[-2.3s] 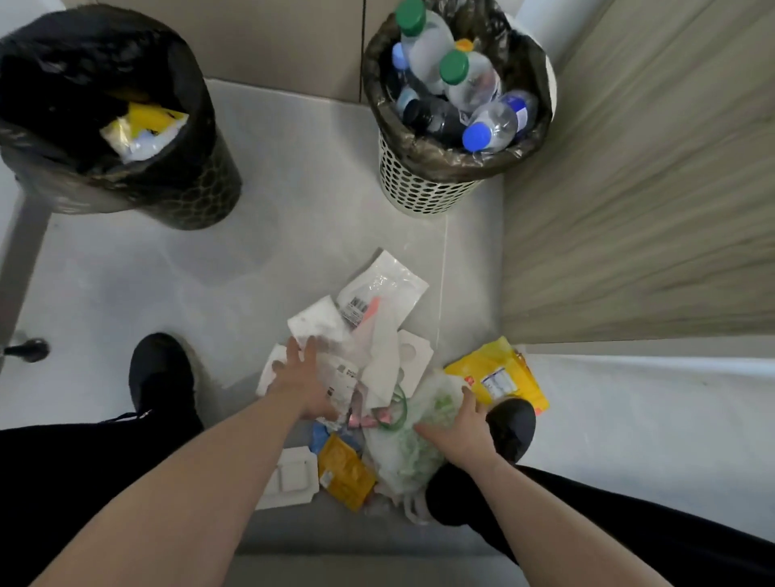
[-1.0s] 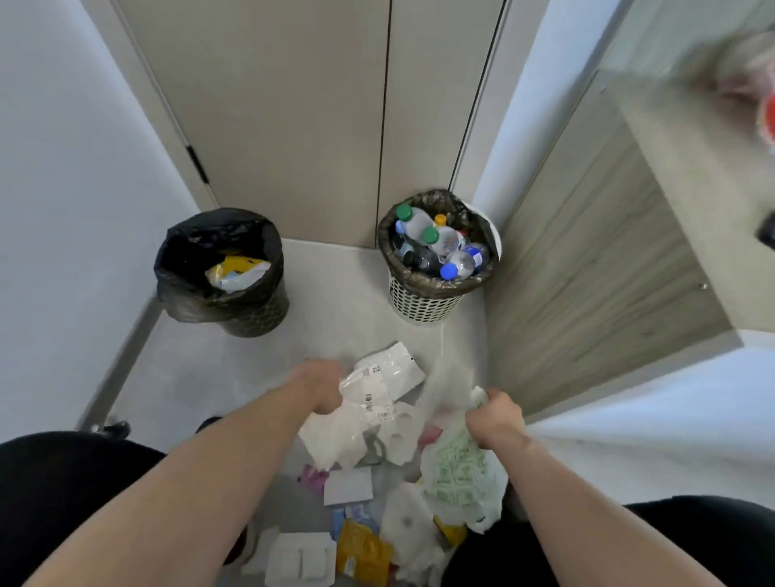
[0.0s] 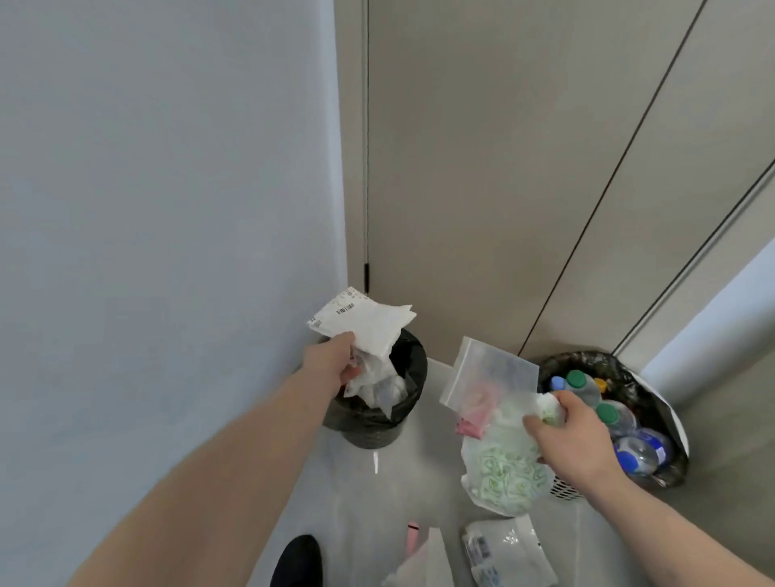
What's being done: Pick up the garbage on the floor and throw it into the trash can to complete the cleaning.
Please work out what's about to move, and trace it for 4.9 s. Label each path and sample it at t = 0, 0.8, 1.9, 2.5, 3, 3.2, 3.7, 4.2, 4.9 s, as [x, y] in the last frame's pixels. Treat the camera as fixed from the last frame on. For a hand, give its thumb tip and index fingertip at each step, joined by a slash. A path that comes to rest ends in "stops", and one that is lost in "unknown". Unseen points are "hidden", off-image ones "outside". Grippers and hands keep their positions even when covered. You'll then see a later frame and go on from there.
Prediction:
white plastic bag with green print: [506, 470] [417, 352] [372, 358] stops
clear zip bag: [487, 385] [378, 332] [347, 383] hidden hidden hidden hidden hidden hidden
white plastic mailer with label: [362, 333] [365, 376] hidden hidden hidden hidden hidden hidden hidden
large white tissue sheet: [424, 565] [424, 565] [424, 565] [424, 565] outside outside [448, 510] [358, 338] [369, 320]
thin pink strip wrapper: [412, 539] [412, 539] [412, 539] [412, 539] [412, 539] [429, 540] [456, 481] [358, 310] [369, 309]
white pouch with barcode: [509, 554] [509, 554] [509, 554] [509, 554] [509, 554] [506, 573] [540, 556] [463, 348] [426, 326]
left hand: [353, 338]/[352, 343] [333, 417]/[331, 391] [338, 406]/[339, 392] [417, 497]/[408, 479] outside/[400, 556] [428, 585]/[415, 570] [433, 529]/[431, 523] [363, 338]/[347, 347] [368, 325]/[351, 330]
right hand: [526, 416]/[536, 410] [409, 324]/[411, 296] [385, 391]/[377, 375] outside [493, 558]/outside outside [594, 571]/[587, 565] [496, 351]/[495, 350] [446, 327]/[447, 328]

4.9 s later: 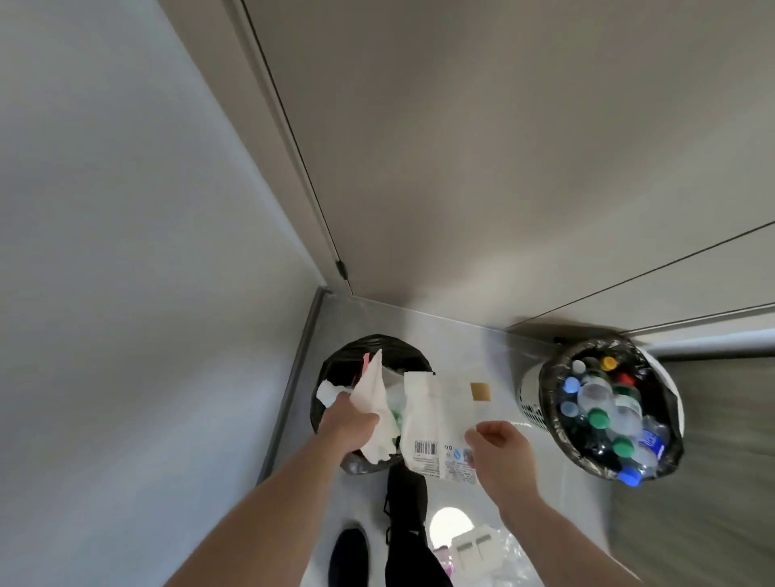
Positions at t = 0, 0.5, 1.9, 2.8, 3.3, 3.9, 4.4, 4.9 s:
large white tissue sheet: [374, 405] [333, 387] [333, 387] hidden hidden hidden hidden hidden
thin pink strip wrapper: [366, 362] hidden [352, 349] stops
white pouch with barcode: [444, 424] [370, 398] [371, 373] [371, 373] [371, 373] [371, 373] [371, 373] hidden
white plastic tray: [477, 551] [477, 551] [477, 551] [477, 551] [475, 543] [476, 575] outside [365, 482]
clear plastic bag: [519, 550] [519, 550] [519, 550] [519, 550] [518, 552] [518, 575] [540, 576] [408, 429]
translucent white wrapper: outside outside outside outside outside outside outside [531, 538]
left hand: [375, 414]/[353, 402] [319, 429]/[308, 406] [331, 476]/[333, 472] outside/[505, 580] outside/[517, 550] outside/[508, 573] outside/[529, 584] [381, 483]/[390, 441]
right hand: [470, 436]/[471, 433] [387, 415]/[393, 411] [414, 540]/[439, 514] outside outside outside outside outside

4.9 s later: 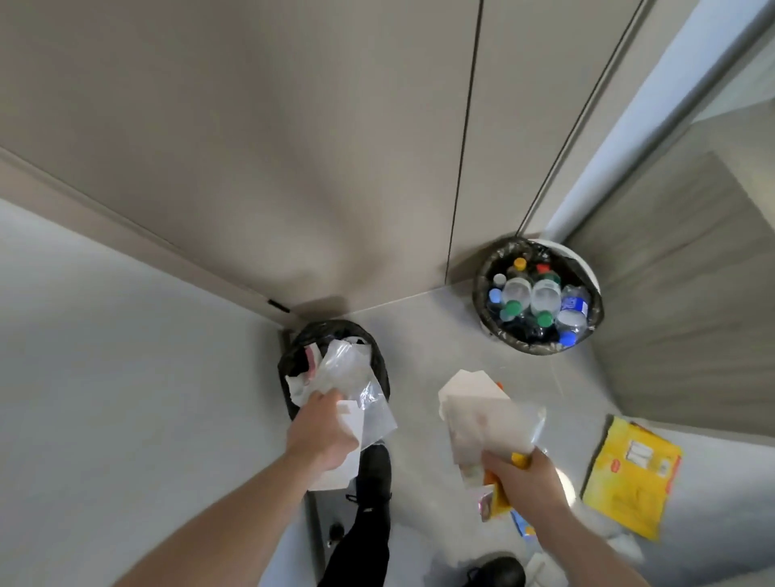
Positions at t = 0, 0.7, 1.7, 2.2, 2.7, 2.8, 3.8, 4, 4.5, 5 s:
white plastic tray: [341, 445] [316, 409] [299, 382] hidden hidden hidden hidden hidden hidden hidden
white plastic tray: [545, 571] hidden hidden hidden hidden hidden [551, 575] [546, 568] [580, 562] [588, 530]
clear plastic bag: [357, 390] [331, 356] [339, 346] hidden hidden hidden hidden hidden hidden hidden
translucent white wrapper: [488, 420] [399, 366] [324, 357] stops
small orange-yellow packet: [503, 484] [418, 411] [349, 394] [346, 372] stops
blue snack wrapper: [523, 523] [523, 523] [523, 523] [523, 523] [523, 523] [523, 523] [523, 523] [538, 510] [542, 480] [551, 514]
small crumpled white tissue: [626, 548] [626, 548] [626, 548] [626, 548] [626, 548] [626, 548] [626, 548] [626, 548] [626, 548] [611, 542]
left hand: [349, 438]/[344, 405] [328, 391]/[302, 362] [283, 392]/[280, 384] [299, 395]/[302, 385] [385, 462]/[390, 451] [410, 485]/[415, 474] [529, 529]/[494, 478] [546, 530]/[502, 478] [537, 490]/[533, 489] [537, 509]/[556, 491]
right hand: [489, 463]/[497, 464] [382, 387]/[402, 387] [317, 365]/[364, 359] [367, 422]/[391, 396] [486, 559]/[511, 530] [512, 578]/[537, 550] [534, 572]/outside [535, 555]/[560, 586] [586, 550]/[598, 560] [588, 519]/[612, 540]

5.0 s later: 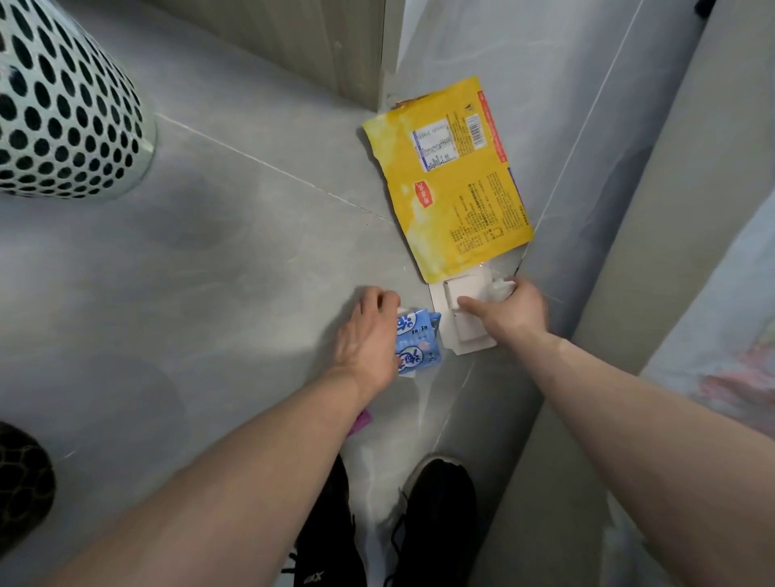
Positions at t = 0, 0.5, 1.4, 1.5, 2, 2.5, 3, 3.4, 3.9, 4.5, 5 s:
white plastic tray: [465, 311] [435, 323] [478, 266] [479, 249] [484, 292] [531, 474] outside [340, 463] [342, 435] stops
large yellow snack bag: [448, 179] [448, 179] [448, 179] [448, 179] [464, 198] [491, 341] [189, 492] [270, 415] [263, 391] [292, 374] [308, 362]
blue snack wrapper: [417, 340] [366, 386] [359, 421] [361, 416] [399, 365] [126, 539] outside outside [84, 541] [211, 427] [254, 378]
small white card: [344, 354] [344, 354] [344, 354] [344, 354] [395, 395] [219, 537] outside [137, 579] [158, 530] [220, 449] [257, 400]
small crumpled white tissue: [501, 289] [492, 231] [503, 249] [506, 233] [487, 242] [516, 371] [322, 478] [264, 383] [253, 378] [201, 390] [247, 339]
left hand: [392, 357]/[393, 309] [352, 398]/[343, 390] [330, 443]/[328, 436] [345, 434]/[334, 429] [369, 388]/[378, 372] [167, 558]/outside outside outside [123, 551]/[110, 569] [208, 455]/[193, 454] [225, 398]/[241, 377]
right hand: [455, 298]/[500, 286] [458, 241]/[490, 225] [460, 277]/[503, 248] [463, 251]/[499, 237] [472, 273]/[503, 255] [524, 434]/[543, 397] outside/[423, 438] [322, 468]/[353, 418] [334, 445]/[347, 426] [327, 444]/[343, 424] [325, 438]/[346, 413]

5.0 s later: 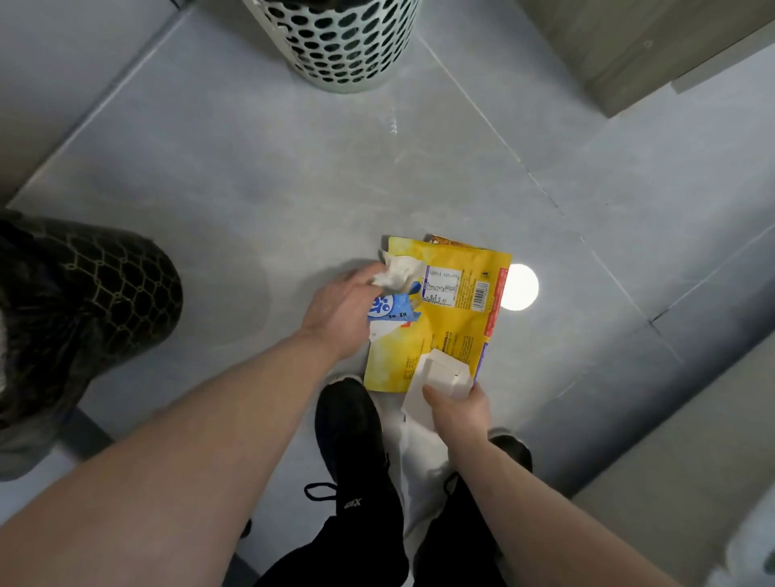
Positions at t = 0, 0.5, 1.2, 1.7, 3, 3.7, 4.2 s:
white plastic tray: [437, 387] [578, 346] hidden hidden hidden hidden hidden
large yellow snack bag: [438, 315] [666, 262] hidden hidden outside outside outside
blue snack wrapper: [395, 307] [334, 338] outside outside hidden hidden hidden
small white card: [383, 328] [279, 350] outside hidden hidden hidden hidden
small crumpled white tissue: [398, 271] [319, 296] outside outside hidden hidden hidden
small magenta candy wrapper: [446, 354] [446, 354] [446, 354] [446, 354] [446, 354] [407, 340] outside
black trash can with black liner: [73, 321] [73, 321] [73, 321] [73, 321] [73, 321] outside outside
left hand: [363, 314]/[380, 302] [311, 363]/[312, 354] outside outside outside [49, 318]/[88, 313] outside
right hand: [426, 387]/[445, 374] [566, 341]/[588, 334] unknown

